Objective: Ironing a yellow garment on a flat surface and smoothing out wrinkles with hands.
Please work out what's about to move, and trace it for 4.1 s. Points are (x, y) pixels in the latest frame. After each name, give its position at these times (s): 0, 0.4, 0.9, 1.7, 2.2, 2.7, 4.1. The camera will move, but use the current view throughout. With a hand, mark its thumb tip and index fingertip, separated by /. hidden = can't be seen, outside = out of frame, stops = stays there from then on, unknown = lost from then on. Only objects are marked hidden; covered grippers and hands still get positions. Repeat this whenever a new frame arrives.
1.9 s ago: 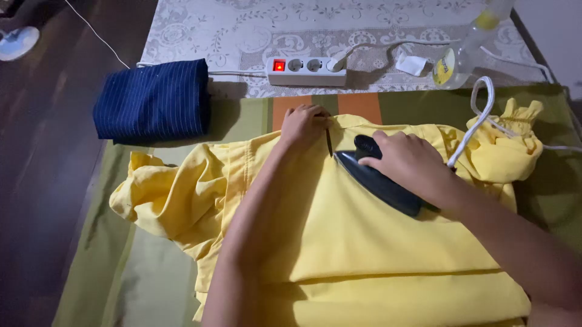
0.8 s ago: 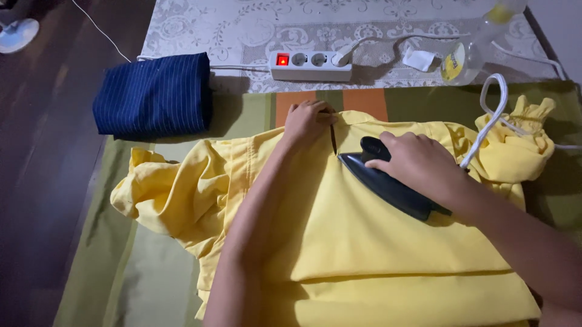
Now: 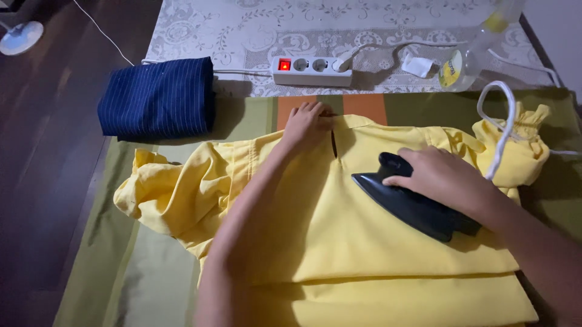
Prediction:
black clothes iron: (411, 202) (415, 180) (384, 170) (375, 172) (377, 173) (380, 170) (470, 76)
yellow blouse: (346, 227) (351, 229) (352, 232) (351, 234) (352, 234) (353, 234) (357, 233)
left hand: (331, 127)/(329, 113) (344, 232)/(349, 193) (345, 234)/(352, 199) stops
right hand: (387, 183)/(403, 164) (391, 166)/(407, 144) (362, 159)/(374, 136) (352, 159)/(369, 141) (356, 161)/(370, 141) (355, 157)/(371, 136) (484, 79)/(506, 61)

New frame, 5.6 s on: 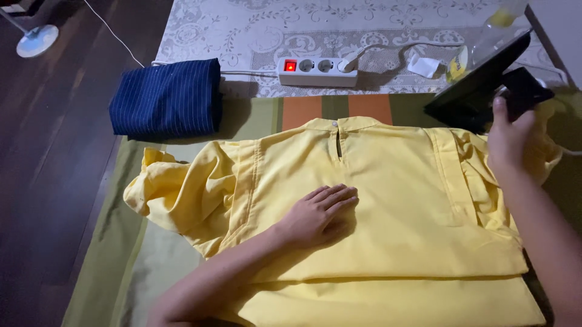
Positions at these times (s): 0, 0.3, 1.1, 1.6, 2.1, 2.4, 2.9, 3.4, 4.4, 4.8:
yellow blouse: (355, 231) (355, 231) (353, 230) (351, 229) (360, 228) (374, 224) (385, 224) (407, 223) (395, 212) (392, 209)
left hand: (346, 230)/(355, 199) (347, 229)/(356, 199) (290, 233)/(288, 217) (266, 267)/(272, 239) (281, 248)/(282, 238) (337, 255)/(337, 245) (388, 278)/(387, 260) (437, 289)/(440, 280) (253, 129)/(244, 111) (236, 125)/(219, 117)
right hand: (500, 101)/(515, 101) (491, 127)/(509, 122) (302, 131)/(302, 122) (288, 132)/(300, 129) (324, 122)/(337, 117) (364, 130)/(375, 122) (352, 150)/(356, 136) (407, 150)/(408, 142) (381, 116)/(394, 116) (375, 123)/(378, 115)

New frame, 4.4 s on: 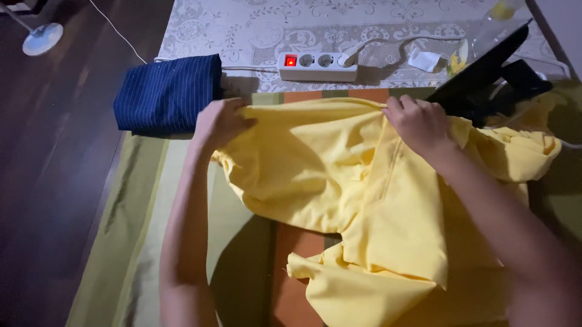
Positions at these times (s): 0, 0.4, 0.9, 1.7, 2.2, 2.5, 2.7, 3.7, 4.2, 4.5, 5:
left hand: (255, 126)/(246, 108) (238, 122)/(221, 115) (223, 145)/(219, 134) (219, 172)/(215, 146) (267, 148)/(256, 131) (255, 131)/(250, 120) (257, 136)/(250, 120) (266, 150)/(268, 143) (262, 172)/(267, 164) (264, 169)/(266, 164) (257, 135)/(257, 133)
right hand: (383, 113)/(395, 113) (377, 120)/(380, 112) (349, 259)/(340, 219) (369, 229)/(372, 226) (362, 128)/(361, 119) (374, 111)/(372, 106) (366, 114)/(370, 105) (290, 165)/(284, 159) stops

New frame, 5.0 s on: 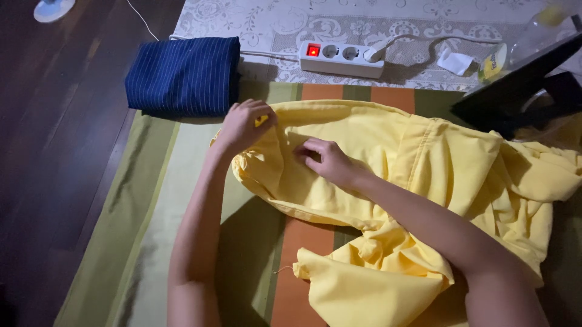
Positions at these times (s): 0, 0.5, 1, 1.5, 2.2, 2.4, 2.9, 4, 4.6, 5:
left hand: (274, 126)/(274, 125) (260, 105)/(258, 102) (265, 76)/(262, 80) (290, 109)/(283, 97) (285, 107)/(294, 96) (344, 143)/(350, 130) (380, 174)/(383, 137) (377, 178)/(389, 144) (377, 183)/(390, 149) (380, 189)/(392, 150)
right hand: (304, 159)/(296, 153) (300, 159)/(296, 154) (301, 161)/(298, 154) (303, 163)/(301, 152) (354, 148)/(354, 130) (372, 150)/(370, 148) (415, 137)/(428, 129) (423, 135)/(436, 126) (418, 138)/(428, 126) (402, 214)/(391, 195)

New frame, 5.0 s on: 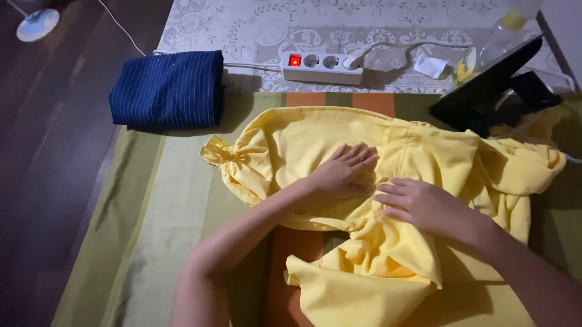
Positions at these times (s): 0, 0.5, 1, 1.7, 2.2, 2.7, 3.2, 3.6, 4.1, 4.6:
black clothes iron: (494, 91) (494, 91) (494, 91) (494, 91) (494, 91) (494, 91) (494, 91) (494, 91) (495, 89) (398, 106)
left hand: (368, 191)/(377, 153) (370, 216)/(373, 198) (361, 226)/(369, 203) (363, 216)/(366, 196) (354, 233)/(368, 208) (335, 201)/(347, 185) (362, 216)/(362, 175) (364, 215)/(374, 182) (323, 157)/(322, 132) (269, 140)/(253, 125)
right hand: (390, 215)/(378, 197) (391, 210)/(383, 192) (371, 130)/(385, 109) (381, 121)/(384, 108) (370, 165)/(352, 151) (372, 210)/(357, 189) (502, 140)/(495, 144) (533, 132)/(553, 126) (523, 92)/(544, 86) (409, 106)/(447, 76)

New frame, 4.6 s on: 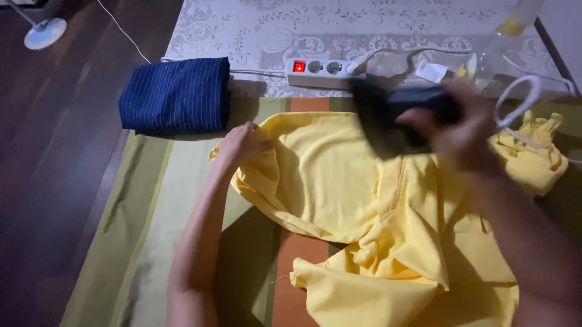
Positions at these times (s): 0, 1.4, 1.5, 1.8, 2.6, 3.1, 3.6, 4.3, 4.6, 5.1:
black clothes iron: (400, 116) (329, 136) (329, 132) (330, 125) (331, 183) (334, 161) (336, 134) (335, 143) (332, 129) (330, 129)
left hand: (272, 146)/(257, 131) (262, 125)/(255, 121) (263, 126)/(257, 123) (264, 128)/(259, 123) (264, 129)/(260, 125) (265, 129)/(261, 124) (265, 132)/(260, 126) (261, 122)/(253, 120) (257, 133)/(252, 131) (257, 133)/(254, 132)
right hand: (411, 114)/(450, 85) (302, 132)/(314, 102) (303, 126)/(316, 99) (306, 117)/(317, 91) (307, 180)/(315, 158) (307, 154)/(318, 132) (312, 125)/(319, 96) (308, 133)/(318, 108) (306, 121)/(317, 96) (305, 121)/(317, 99)

